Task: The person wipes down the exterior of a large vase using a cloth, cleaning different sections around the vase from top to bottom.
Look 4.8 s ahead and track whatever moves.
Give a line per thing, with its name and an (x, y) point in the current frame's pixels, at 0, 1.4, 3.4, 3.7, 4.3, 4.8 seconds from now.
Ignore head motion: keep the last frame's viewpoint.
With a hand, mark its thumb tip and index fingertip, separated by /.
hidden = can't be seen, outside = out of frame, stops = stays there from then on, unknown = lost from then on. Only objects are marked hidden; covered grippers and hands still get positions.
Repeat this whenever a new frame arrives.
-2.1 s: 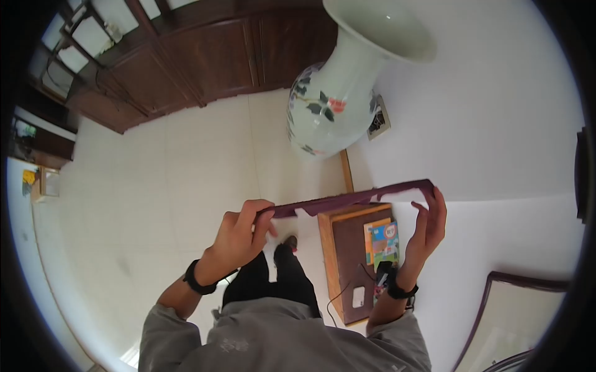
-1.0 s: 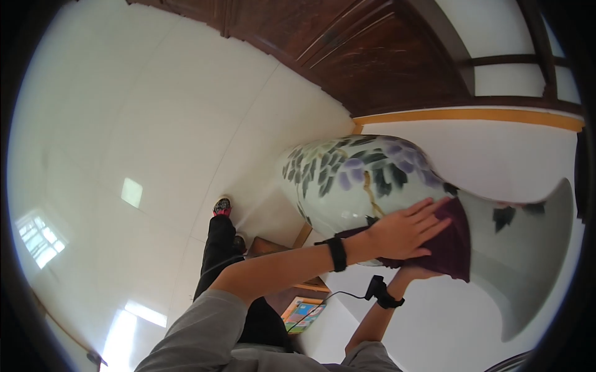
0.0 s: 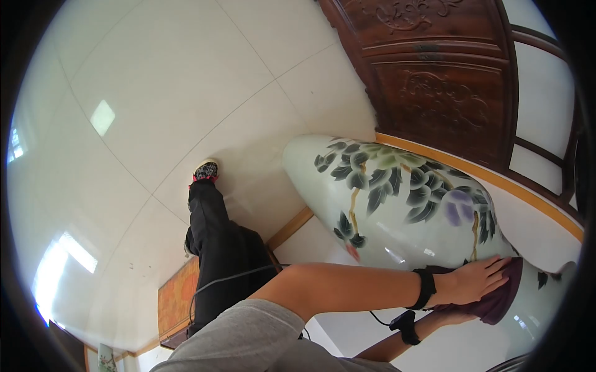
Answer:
purple cloth: (494, 298) (437, 302) (447, 297) (457, 307) (472, 325) hidden
left hand: (484, 296)/(506, 277) (457, 302)/(484, 301) (493, 295)/(510, 290) (510, 326)/(515, 322) (509, 350)/(515, 342) unknown
right hand: (483, 309)/(489, 296) (465, 279)/(479, 286) (486, 291)/(497, 287) (484, 288)/(495, 288) (491, 293)/(499, 294) unknown

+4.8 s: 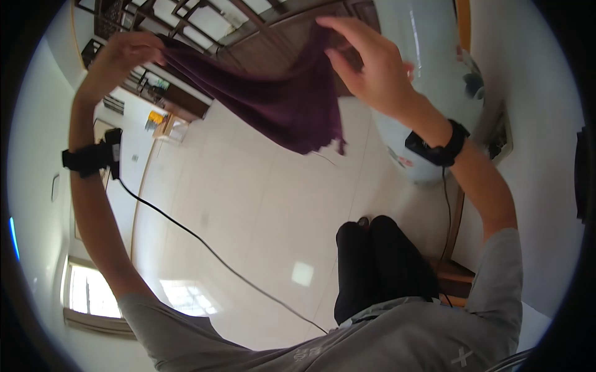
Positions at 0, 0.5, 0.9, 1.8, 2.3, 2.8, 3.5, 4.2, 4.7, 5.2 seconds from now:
purple cloth: (275, 104) (287, 94) (437, 60) (459, 107) (456, 110) (452, 117) (454, 108) (427, 141) (424, 37) (427, 62)
left hand: (157, 52)/(163, 49) (170, 41)/(178, 30) (339, 11)/(337, 11) (437, 102)/(448, 79) (438, 108)/(444, 82) (433, 108)/(440, 86) (425, 126)/(433, 106) (362, 131)/(361, 127) (371, 1)/outside (412, 53)/(379, 37)
right hand: (331, 51)/(321, 23) (388, 5)/outside outside (459, 50)/(464, 39) (462, 54)/(468, 44) (462, 71)/(471, 59) (460, 75)/(471, 61) (440, 141)/(457, 119) (449, 4)/outside (439, 55)/(460, 34)

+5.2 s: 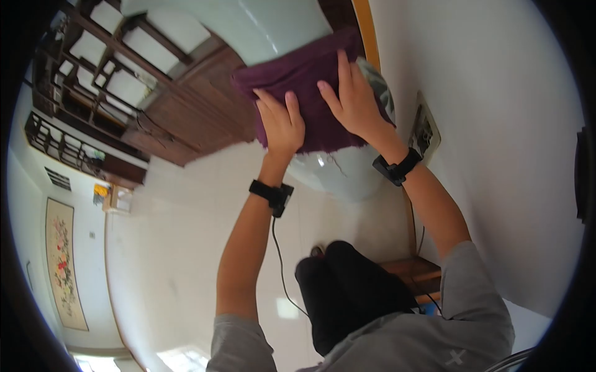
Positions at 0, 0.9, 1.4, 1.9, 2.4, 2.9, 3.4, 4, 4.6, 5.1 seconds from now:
purple cloth: (309, 98) (312, 118) (324, 141) (281, 114) (274, 32) (291, 72) (305, 91) (324, 146) (317, 74) (327, 74)
left hand: (291, 93)/(257, 87) (312, 139)/(285, 116) (289, 172)/(283, 151) (204, 97)/(191, 83) (271, 32)/(221, 30) (304, 75)/(267, 62) (315, 102)/(290, 80) (280, 157)/(283, 153) (295, 84)/(281, 63) (311, 84)/(295, 62)
right hand: (318, 86)/(339, 52) (333, 116)/(339, 92) (359, 119)/(359, 109) (338, 17)/(342, 8) (277, 15)/outside (309, 72)/(317, 42) (334, 106)/(347, 77) (364, 109)/(364, 109) (327, 37)/(334, 19) (331, 26)/(329, 24)

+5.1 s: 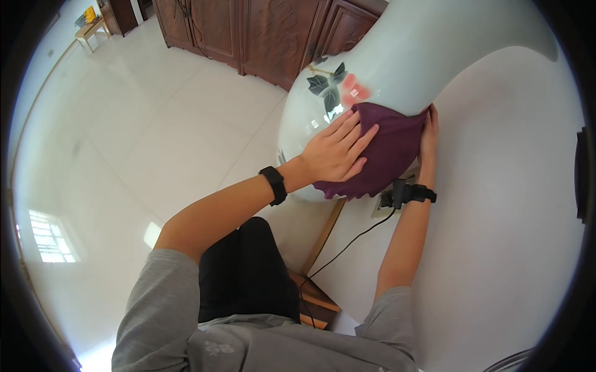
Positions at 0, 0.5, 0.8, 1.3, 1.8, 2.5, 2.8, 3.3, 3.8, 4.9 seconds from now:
purple cloth: (382, 151) (381, 154) (382, 154) (360, 174) (372, 157) (399, 125) (379, 131) (335, 162) (314, 203) (485, 92)
left hand: (364, 158)/(376, 126) (361, 160)/(376, 131) (361, 162)/(373, 132) (311, 160)/(316, 150) (310, 49)/(293, 14) (409, 113)/(394, 66) (378, 131)/(366, 88) (311, 165)/(318, 138) (233, 114)/(244, 108) unknown
right hand: (429, 110)/(427, 101) (427, 118)/(424, 108) (422, 132)/(426, 119) (428, 144)/(429, 135) (484, 144)/(511, 131) (421, 116)/(446, 113) (391, 134)/(421, 127) (362, 181)/(379, 169) (430, 191)/(440, 183) unknown

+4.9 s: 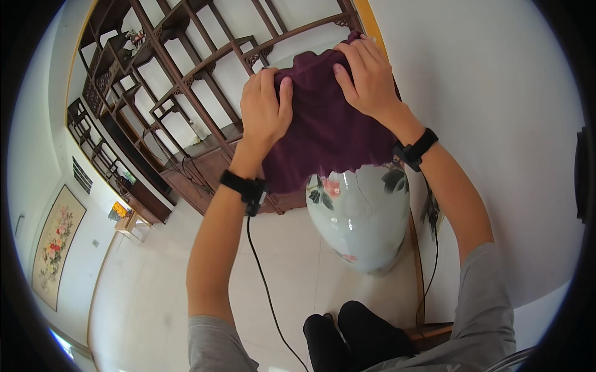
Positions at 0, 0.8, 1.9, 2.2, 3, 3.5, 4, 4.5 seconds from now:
purple cloth: (324, 126) (319, 113) (327, 119) (324, 142) (362, 213) (376, 197) (404, 197) (403, 199)
left hand: (287, 80)/(277, 74) (286, 66)/(292, 72) (266, 79)/(263, 72) (245, 139)/(243, 110) (329, 206)/(320, 182) (325, 197)/(312, 187) (331, 223)/(312, 214) (329, 215)/(312, 206)
right hand: (334, 65)/(338, 49) (313, 62)/(321, 61) (319, 28)/(328, 34) (341, 33)/(333, 19) (373, 153)/(376, 134) (385, 150)/(383, 148) stops

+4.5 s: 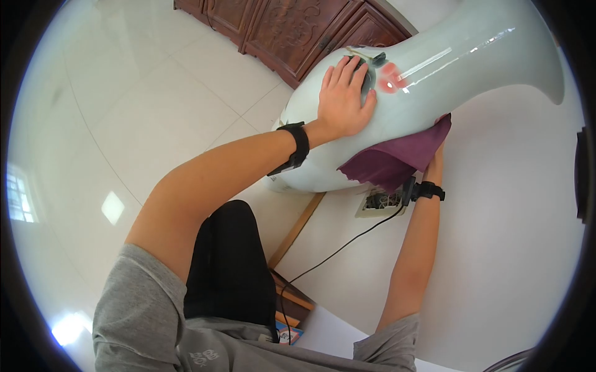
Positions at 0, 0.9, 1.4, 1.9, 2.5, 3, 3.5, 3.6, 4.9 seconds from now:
purple cloth: (396, 158) (390, 150) (383, 144) (404, 142) (418, 149) (419, 168) (393, 185) (397, 181) (420, 143)
large floral porcelain vase: (386, 102) (394, 102) (386, 105) (397, 107) (397, 112) stops
left hand: (370, 93)/(364, 65) (385, 80)/(385, 61) (389, 75)/(392, 63) (389, 84)/(388, 73) (396, 139)/(408, 135) (396, 167)/(406, 161) (440, 154)/(425, 146) (445, 150)/(428, 139) (422, 125)/(435, 104)
right hand: (435, 119)/(431, 115) (434, 117)/(434, 113) (432, 126)/(429, 122) (435, 126)/(452, 125) (439, 130)/(453, 126) (435, 142)/(443, 135) (430, 167)/(432, 160) (435, 169)/(437, 163) (434, 137)/(453, 130)

